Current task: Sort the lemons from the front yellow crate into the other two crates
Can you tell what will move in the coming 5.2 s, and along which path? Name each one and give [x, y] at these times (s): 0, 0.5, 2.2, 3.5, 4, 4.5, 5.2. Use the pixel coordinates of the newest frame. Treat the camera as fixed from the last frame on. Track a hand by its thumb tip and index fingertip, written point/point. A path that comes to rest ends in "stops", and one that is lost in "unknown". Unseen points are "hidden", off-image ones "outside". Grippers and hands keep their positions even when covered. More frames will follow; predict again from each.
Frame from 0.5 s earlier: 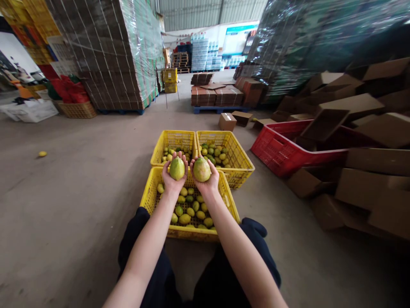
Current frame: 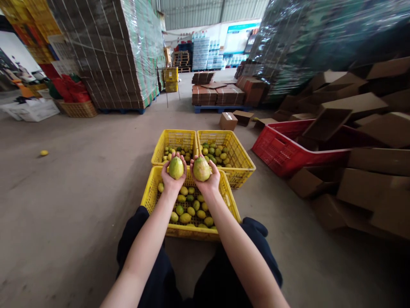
green-yellow lemon: [176, 168] [174, 169] [166, 185] hidden hidden hidden hidden
small yellow lemon: hidden hidden hidden [167, 193] [166, 194] [184, 187] [245, 207]
left hand: [171, 161]/[173, 152] [170, 161]/[171, 155] [163, 179]/[163, 178] [172, 212]/[170, 209] [167, 200]/[164, 195] [184, 195]/[183, 186] [172, 207]/[172, 208]
right hand: [207, 160]/[201, 153] [206, 161]/[202, 155] [197, 179]/[191, 178] [234, 188]/[234, 187] [238, 190]/[238, 192] [228, 192]/[225, 190] [237, 198]/[239, 199]

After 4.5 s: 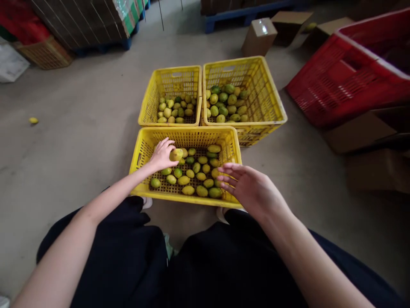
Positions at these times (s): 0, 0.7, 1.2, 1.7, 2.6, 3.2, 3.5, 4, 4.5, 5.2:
small yellow lemon: [176, 155] [255, 205] [254, 173] [248, 194] [236, 171] [199, 145] [181, 134] [180, 130] [193, 127] [183, 131]
large pale yellow lemon: [184, 153] [184, 153] [184, 153] [184, 153] [187, 152] [157, 115] [152, 127] [153, 131] [167, 130] [172, 131]
left hand: [177, 163]/[177, 152] [168, 173]/[169, 173] [190, 150]/[186, 153] [184, 154]/[179, 155] [191, 147]/[188, 145] [141, 100]/[160, 103] [134, 114]/[150, 113] [136, 122]/[152, 115] [150, 121]/[161, 117] [155, 120]/[166, 117]
right hand: [231, 167]/[227, 165] [244, 180]/[248, 180] [250, 176]/[247, 183] [236, 174]/[232, 180] [233, 163]/[232, 164] [195, 129]/[197, 130] [183, 117]/[181, 121] [181, 118]/[188, 120] [196, 117]/[195, 120] [185, 121]/[183, 126]

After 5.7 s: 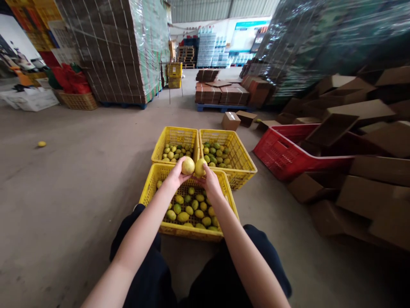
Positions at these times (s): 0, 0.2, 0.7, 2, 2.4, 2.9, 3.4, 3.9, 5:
small yellow lemon: [201, 168] [200, 167] [201, 169] [206, 164] [196, 170] [186, 161] [184, 155] [183, 158] [189, 156]
large pale yellow lemon: [188, 166] [187, 165] [188, 165] [191, 173] [189, 170] [203, 163] [202, 161] [202, 164] [206, 159]
left hand: [185, 157]/[188, 159] [184, 156]/[189, 160] [187, 155]/[190, 161] [183, 156]/[196, 158] [183, 156]/[195, 157] [185, 155]/[184, 149] [194, 163]/[188, 148] [184, 151]/[184, 153] [196, 160]/[187, 150]
right hand: [202, 163]/[199, 167] [203, 163]/[198, 166] [203, 162]/[197, 168] [203, 162]/[211, 165] [182, 175]/[192, 164] [205, 160]/[201, 162] [196, 164]/[207, 157] [203, 156]/[203, 160] [200, 163]/[214, 160]

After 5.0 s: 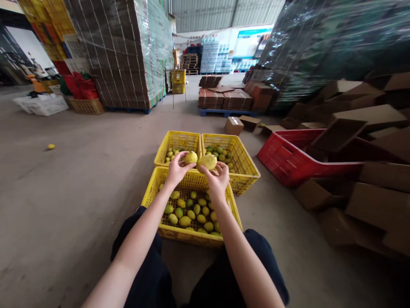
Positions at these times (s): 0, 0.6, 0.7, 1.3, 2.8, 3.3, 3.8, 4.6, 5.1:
small yellow lemon: [191, 159] [184, 156] [184, 157] [182, 162] [185, 260] hidden hidden hidden hidden
large pale yellow lemon: [207, 163] [204, 164] [207, 166] [210, 169] [222, 177] [221, 184] [204, 232] hidden hidden
left hand: [197, 164]/[189, 153] [177, 152]/[184, 152] [178, 151]/[184, 152] [178, 154]/[188, 156] [212, 226]/[208, 230] [179, 193]/[177, 191] [169, 197]/[166, 193] [161, 215]/[164, 217] [186, 225]/[188, 220]
right hand: [201, 166]/[215, 164] [213, 162]/[207, 162] [213, 161]/[207, 162] [219, 162]/[208, 164] [228, 167]/[219, 168] [222, 174]/[216, 175] [200, 213]/[198, 220] [216, 213]/[214, 215] [227, 234]/[225, 225]

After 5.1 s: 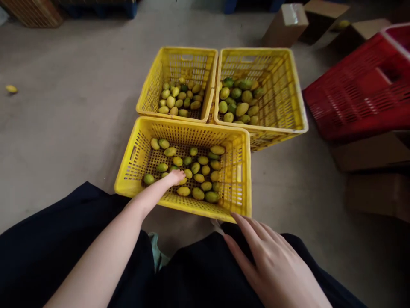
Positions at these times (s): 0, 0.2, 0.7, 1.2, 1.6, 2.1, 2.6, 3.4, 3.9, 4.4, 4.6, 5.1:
bright yellow lemon: [182, 181] [180, 179] [168, 153] [111, 170] [98, 169] [96, 161] [116, 151] [132, 154] [125, 137] [154, 121] [154, 118] [148, 123]
dark green lemon: [187, 160] [187, 160] [187, 160] [187, 160] [187, 160] [188, 152] [189, 142] [198, 236] [161, 184] [194, 138] [192, 130] [189, 131]
left hand: [181, 184]/[185, 178] [187, 183]/[185, 177] [165, 150]/[171, 152] [103, 154]/[121, 157] [90, 155]/[104, 154] [91, 148]/[103, 148] [104, 137]/[121, 137] [118, 145]/[148, 147] [120, 119]/[134, 123] [147, 111]/[160, 110] [138, 108]/[164, 107] [136, 105]/[157, 105]
right hand: [227, 236]/[228, 215] [230, 247]/[223, 213] [209, 231]/[209, 210] [207, 213]/[212, 208] [198, 171]/[196, 167] [189, 162]/[184, 160] [189, 146]/[191, 143] [206, 249]/[217, 201] [155, 176]/[170, 160] [191, 134]/[204, 135] [196, 127]/[202, 127] [199, 112]/[190, 117]

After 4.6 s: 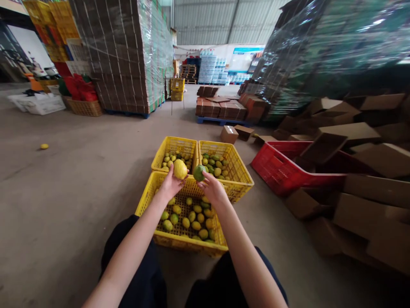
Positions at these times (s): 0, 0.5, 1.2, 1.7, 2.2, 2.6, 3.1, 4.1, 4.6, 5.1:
bright yellow lemon: [180, 169] [178, 171] [186, 179] [198, 173] [201, 172] [203, 172] [199, 175] [199, 168] stops
dark green lemon: [200, 173] [199, 174] [191, 173] [186, 172] [183, 169] [184, 168] [184, 172] [185, 166] [186, 169] [186, 169]
left hand: [174, 165]/[184, 166] [174, 164]/[182, 164] [182, 171]/[189, 173] [187, 169]/[188, 171] [191, 173]/[182, 162] [192, 174]/[183, 163] [180, 164]/[185, 172] [184, 169]/[181, 164] [183, 166]/[185, 168] [185, 169]/[183, 168]
right hand: [201, 172]/[202, 173] [201, 168]/[197, 169] [179, 180]/[186, 170] [191, 176]/[193, 170] [192, 176]/[200, 168] [193, 176]/[203, 167] [199, 167]/[196, 175] [201, 170]/[203, 166] [197, 171]/[199, 169] [203, 169]/[204, 170]

